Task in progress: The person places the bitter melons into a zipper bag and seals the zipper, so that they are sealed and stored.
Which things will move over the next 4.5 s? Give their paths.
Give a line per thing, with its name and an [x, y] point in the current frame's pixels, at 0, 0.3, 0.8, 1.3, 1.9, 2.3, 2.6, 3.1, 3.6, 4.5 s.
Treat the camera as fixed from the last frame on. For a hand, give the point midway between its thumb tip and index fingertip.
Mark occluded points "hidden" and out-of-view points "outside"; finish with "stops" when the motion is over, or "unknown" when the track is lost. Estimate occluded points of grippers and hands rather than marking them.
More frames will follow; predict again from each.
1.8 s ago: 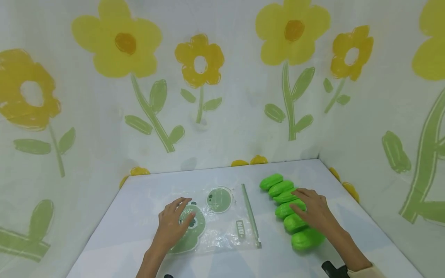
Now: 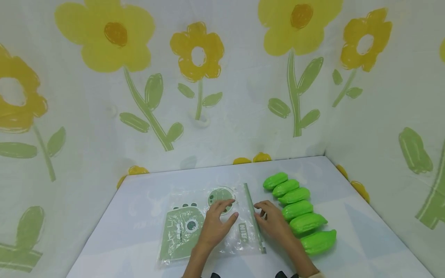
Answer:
clear zipper bag with green dinosaur print: [210, 222] [210, 222] [210, 222] [206, 223] [206, 222] [206, 222] [206, 222] [204, 221] [202, 220] [199, 216]
left hand: [236, 207] [239, 208] [238, 210] [241, 210] [248, 207] [247, 206] [245, 209] [237, 211] [229, 207] [215, 201]
right hand: [254, 211] [255, 212] [255, 214] [251, 214] [247, 215] [247, 214] [246, 215] stops

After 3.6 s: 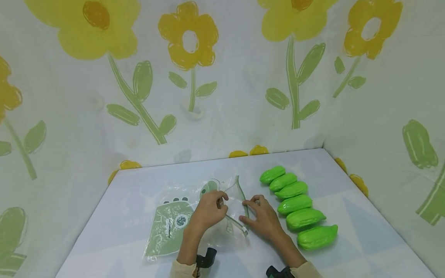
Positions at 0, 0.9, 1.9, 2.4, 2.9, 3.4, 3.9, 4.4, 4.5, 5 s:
clear zipper bag with green dinosaur print: [197, 217] [193, 213] [191, 212] [190, 211] [189, 211] stops
green bitter melon: [317, 237] [317, 237] [317, 237] [317, 237] [316, 238] [313, 237] [292, 213] [264, 197] [260, 195] [243, 190]
left hand: [224, 204] [209, 199] [214, 199] stops
right hand: [240, 211] [240, 212] [256, 204] [299, 217] [314, 236] [315, 240] [294, 215] [269, 195] [265, 194] [246, 189]

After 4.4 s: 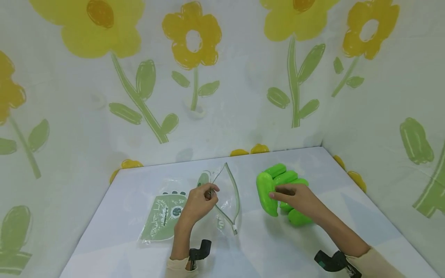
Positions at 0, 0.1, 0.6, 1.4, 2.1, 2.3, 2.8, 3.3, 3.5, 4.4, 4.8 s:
green bitter melon: [267, 194] [263, 192] [247, 186] [230, 190] [223, 193] [221, 199] stops
right hand: [272, 192] [268, 190] [249, 186] [232, 191] [226, 194] [230, 192] [263, 193] [295, 203] [300, 209] [306, 217] [303, 216]

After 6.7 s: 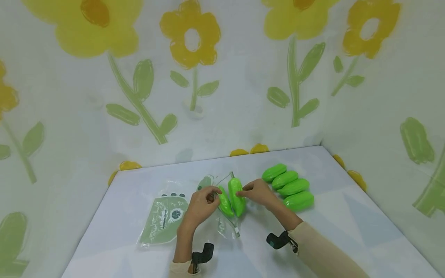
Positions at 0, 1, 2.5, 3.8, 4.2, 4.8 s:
green bitter melon: [237, 196] [226, 200] [218, 201] stops
right hand: [239, 194] [228, 200] [231, 195] [293, 195] [295, 200] [296, 204]

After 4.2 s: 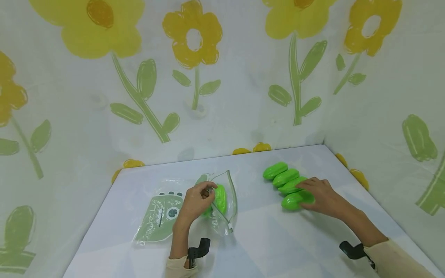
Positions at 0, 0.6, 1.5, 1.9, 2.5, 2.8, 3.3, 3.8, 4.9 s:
green bitter melon: [298, 199] [296, 201] [281, 194] [270, 193] [254, 192] [244, 191] [235, 195] [230, 197] [219, 197]
right hand: [297, 198] [298, 202] [282, 195] [271, 192] [255, 190] [245, 190] [237, 195] [232, 197] [219, 199]

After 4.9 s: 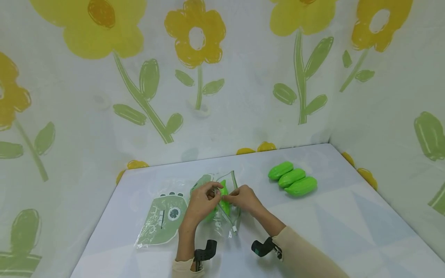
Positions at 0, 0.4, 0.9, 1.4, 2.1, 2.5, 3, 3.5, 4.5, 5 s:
green bitter melon: [301, 186] [301, 186] [301, 186] [301, 186] [301, 186] [301, 186] [301, 186] [300, 187] [295, 187] [283, 183]
right hand: [224, 200] [223, 202] [221, 202] [230, 195] [271, 190] [288, 185] [300, 184] [302, 187] [296, 189] [285, 187]

